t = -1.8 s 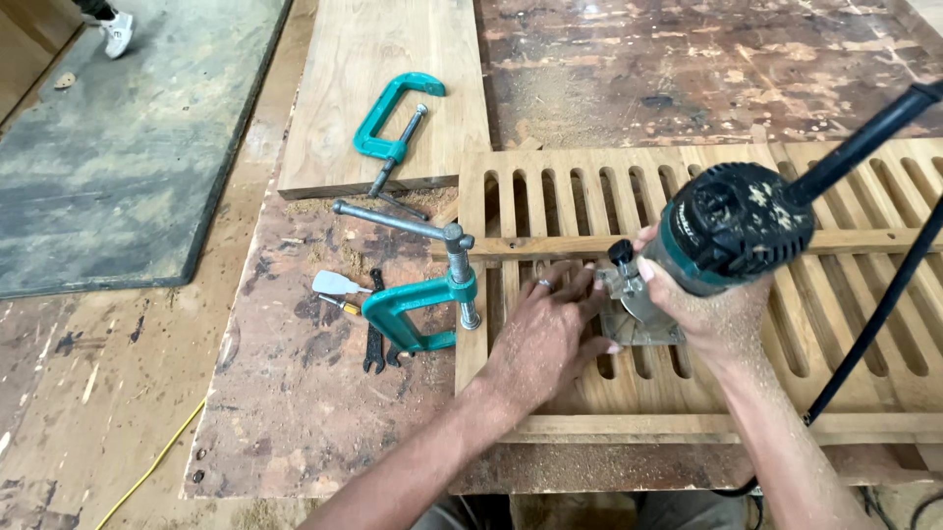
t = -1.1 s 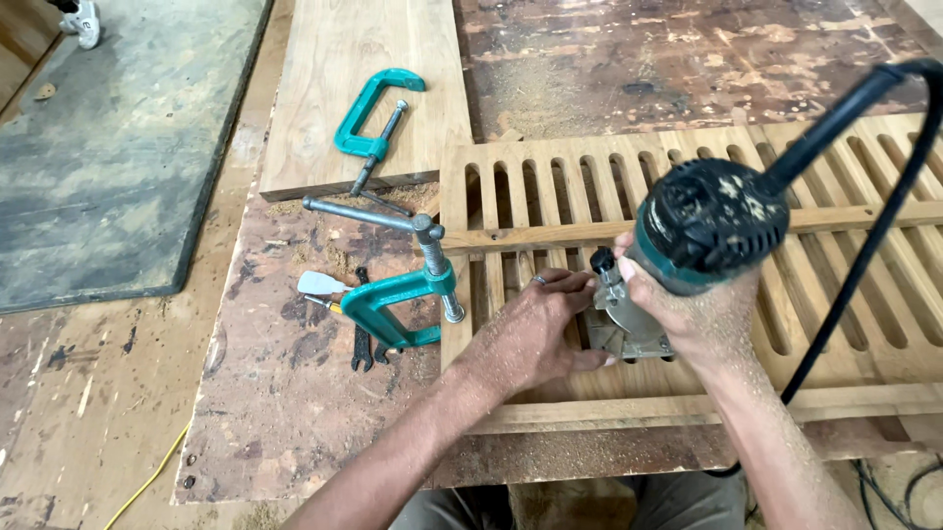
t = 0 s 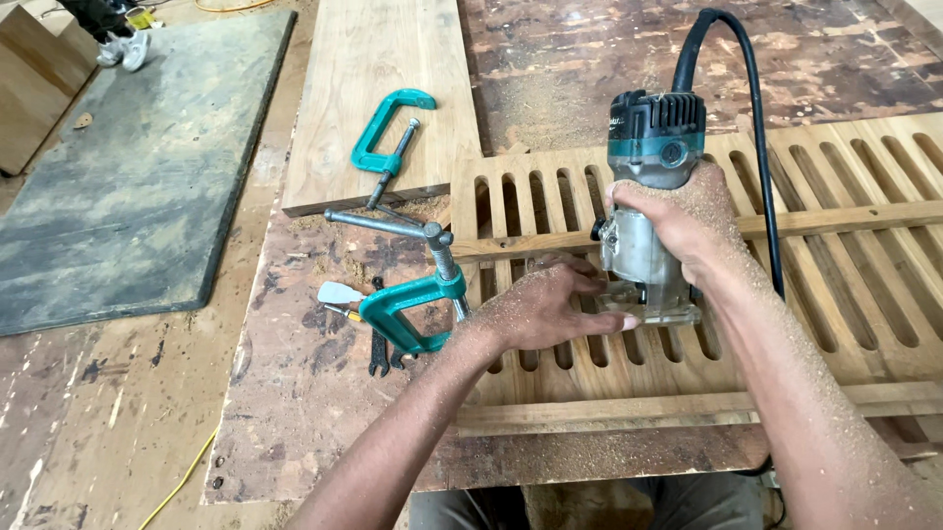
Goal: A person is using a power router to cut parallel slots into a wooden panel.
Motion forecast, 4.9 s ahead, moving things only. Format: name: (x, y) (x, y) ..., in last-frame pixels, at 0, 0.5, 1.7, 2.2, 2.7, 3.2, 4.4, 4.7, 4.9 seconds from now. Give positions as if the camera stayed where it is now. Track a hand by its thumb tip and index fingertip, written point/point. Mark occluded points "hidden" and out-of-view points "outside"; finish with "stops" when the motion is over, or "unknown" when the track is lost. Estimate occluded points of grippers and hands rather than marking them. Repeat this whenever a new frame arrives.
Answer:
teal and black trim router: (653, 203) (693, 206) (731, 260) (732, 254) (724, 236) (718, 220) (720, 220) (725, 237) (731, 253)
left hand: (638, 327)/(610, 292) (664, 329)/(632, 293) (650, 367)/(632, 292) (646, 362)/(623, 291) (639, 338)/(632, 287) (635, 321)/(627, 264) (649, 322)/(624, 271) (635, 332)/(631, 283) (630, 338)/(635, 295)
right hand: (594, 175)/(626, 168) (635, 186)/(639, 202) (668, 261)/(677, 256) (666, 262)/(684, 242) (660, 241)/(671, 228) (654, 225)/(678, 201) (661, 236)/(686, 200) (667, 251)/(683, 228) (670, 266)/(689, 239)

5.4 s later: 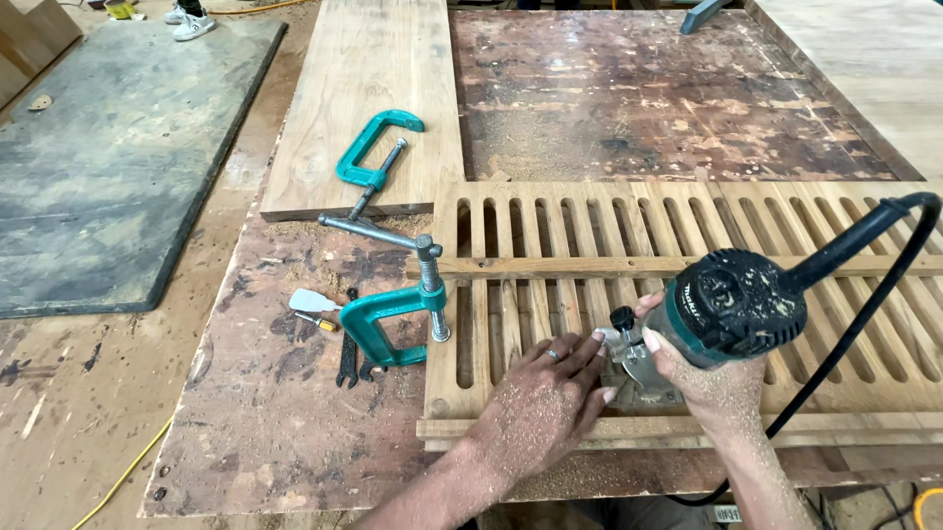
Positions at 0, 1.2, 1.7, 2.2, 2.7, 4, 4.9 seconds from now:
teal and black trim router: (703, 322) (694, 296) (693, 297) (694, 296) (697, 307) (711, 341) (710, 340)
left hand: (606, 394)/(605, 360) (671, 466)/(697, 406) (574, 422)/(579, 403) (598, 442)/(607, 417) (631, 449)/(612, 321) (621, 449)/(615, 347) (624, 452)/(599, 352)
right hand: (645, 329)/(649, 313) (637, 301)/(649, 282) (628, 304)/(636, 285) (637, 303)/(649, 285) (639, 312)/(652, 296) (649, 348)/(657, 326) (647, 344)/(657, 324)

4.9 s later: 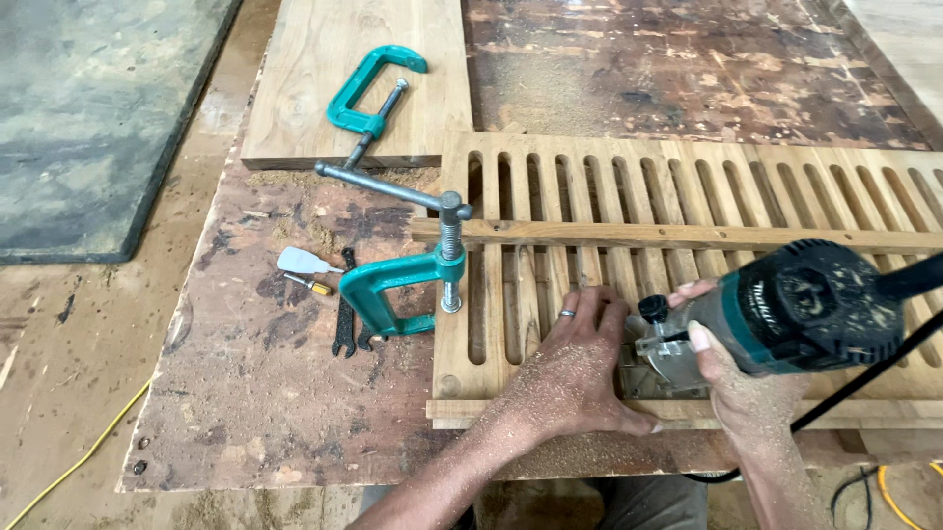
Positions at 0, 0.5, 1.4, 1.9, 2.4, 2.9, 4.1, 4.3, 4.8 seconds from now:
teal and black trim router: (763, 319) (751, 290) (727, 235) (722, 224) (718, 220) (726, 218) (757, 304) (755, 288) (764, 308)
left hand: (653, 435)/(627, 325) (658, 427)/(619, 286) (662, 429)/(615, 283) (660, 427)/(616, 283) (662, 430)/(616, 279) (661, 433)/(622, 279) (715, 492)/(729, 410) (740, 491)/(731, 402) (621, 390)/(579, 408)
right hand: (689, 321)/(701, 299) (682, 291)/(694, 269) (671, 234)/(695, 212) (669, 221)/(697, 194) (670, 220)/(690, 197) (671, 217)/(704, 191) (693, 308)/(711, 281) (684, 289)/(716, 250) (691, 315)/(709, 283)

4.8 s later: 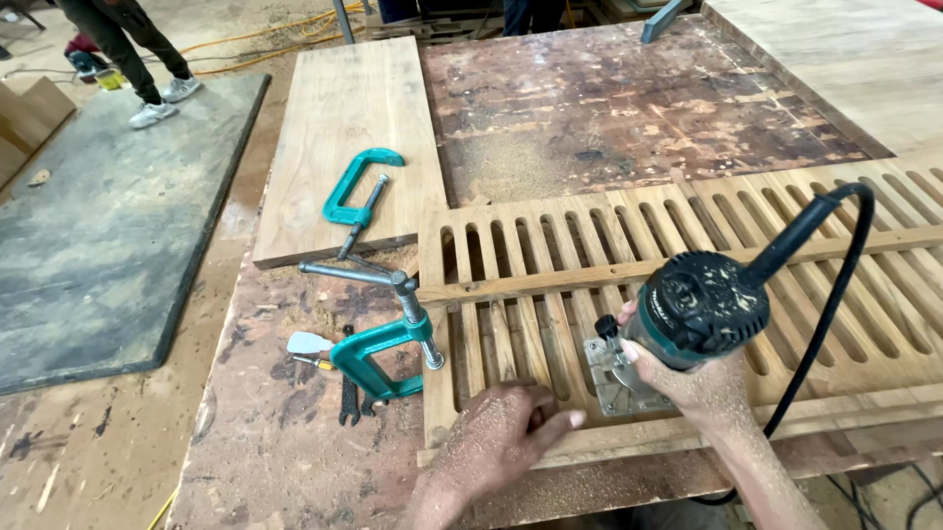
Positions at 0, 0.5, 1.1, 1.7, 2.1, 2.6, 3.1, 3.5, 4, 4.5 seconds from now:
teal and black trim router: (678, 327) (678, 340) (661, 320) (640, 255) (646, 256) (656, 269) (673, 312) (652, 275) (640, 252) (647, 242)
left hand: (580, 418)/(549, 439) (560, 401)/(535, 409) (558, 398)/(553, 361) (580, 359)/(563, 304) (571, 345)/(577, 304) (599, 356)/(581, 313) (608, 408)/(594, 343) (606, 385)/(593, 337) (608, 361)/(588, 327) (627, 351)/(604, 327)
right hand: (623, 342)/(631, 313) (624, 360)/(628, 326) (613, 336)/(624, 302) (585, 270)/(599, 245) (592, 271)/(609, 246) (595, 283)/(607, 260) (611, 328)/(610, 301) (595, 276)/(603, 262) (589, 247)/(604, 229) (593, 234)/(608, 237)

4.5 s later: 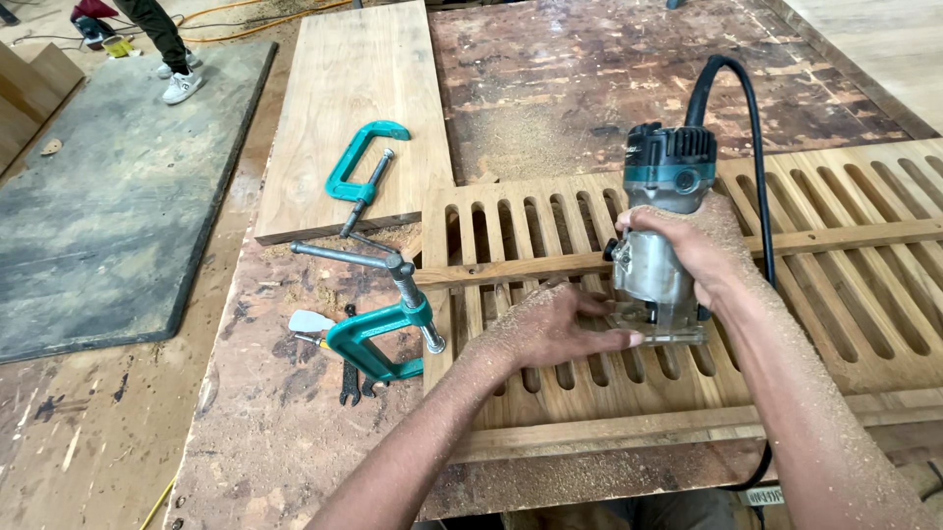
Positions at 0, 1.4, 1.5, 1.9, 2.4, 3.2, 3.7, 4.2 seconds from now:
teal and black trim router: (663, 230) (719, 279) (722, 278) (717, 272) (709, 249) (704, 240) (709, 241) (725, 274)
left hand: (637, 348)/(613, 319) (643, 382)/(625, 315) (642, 380)/(625, 317) (641, 375)/(618, 306) (631, 348)/(613, 295) (632, 332)/(610, 299) (641, 338)/(616, 287) (672, 405)/(627, 307)
right hand: (606, 219)/(621, 223) (660, 287)/(677, 263) (659, 287)/(674, 269) (656, 280)/(669, 271) (651, 263)/(667, 233) (647, 250)/(658, 230) (650, 259)/(668, 227) (665, 291)/(678, 262)

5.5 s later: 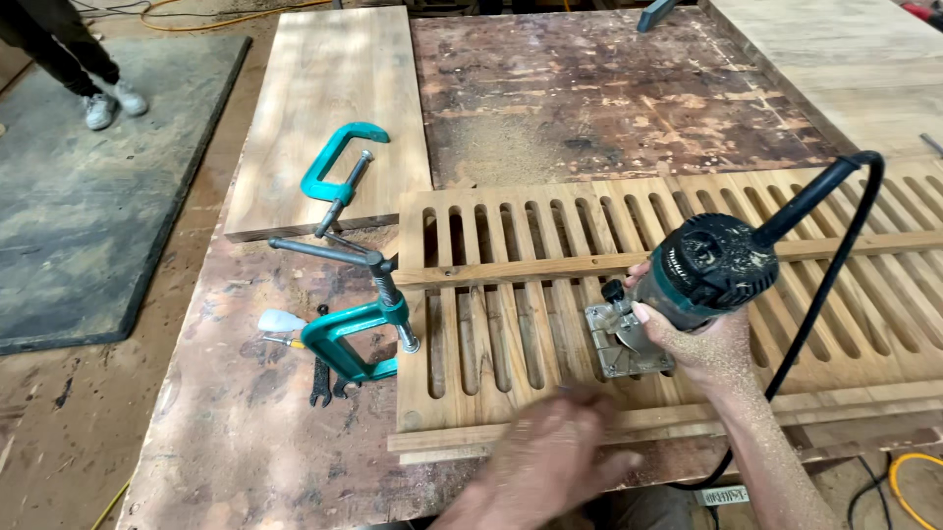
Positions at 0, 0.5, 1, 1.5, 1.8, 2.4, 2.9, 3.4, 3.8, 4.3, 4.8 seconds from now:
teal and black trim router: (688, 289) (694, 306) (702, 323) (697, 303) (693, 304) (697, 313) (704, 327) stops
left hand: (640, 462)/(617, 420) (642, 442)/(600, 312) (634, 442)/(606, 327) (641, 399)/(614, 360) (674, 472)/(691, 401) (633, 453)/(596, 308) (629, 446)/(606, 330) (625, 452)/(604, 330) (627, 450)/(599, 335) (627, 451)/(593, 341) (627, 446)/(586, 343)
right hand: (634, 303)/(649, 273) (640, 321)/(647, 294) (646, 341)/(652, 311) (642, 320)/(654, 289) (640, 317)/(649, 292) (641, 327)/(652, 301) (647, 344)/(654, 316) (645, 343)/(665, 312) (643, 340)/(661, 311) (630, 342)/(652, 314) (622, 354)/(643, 315)

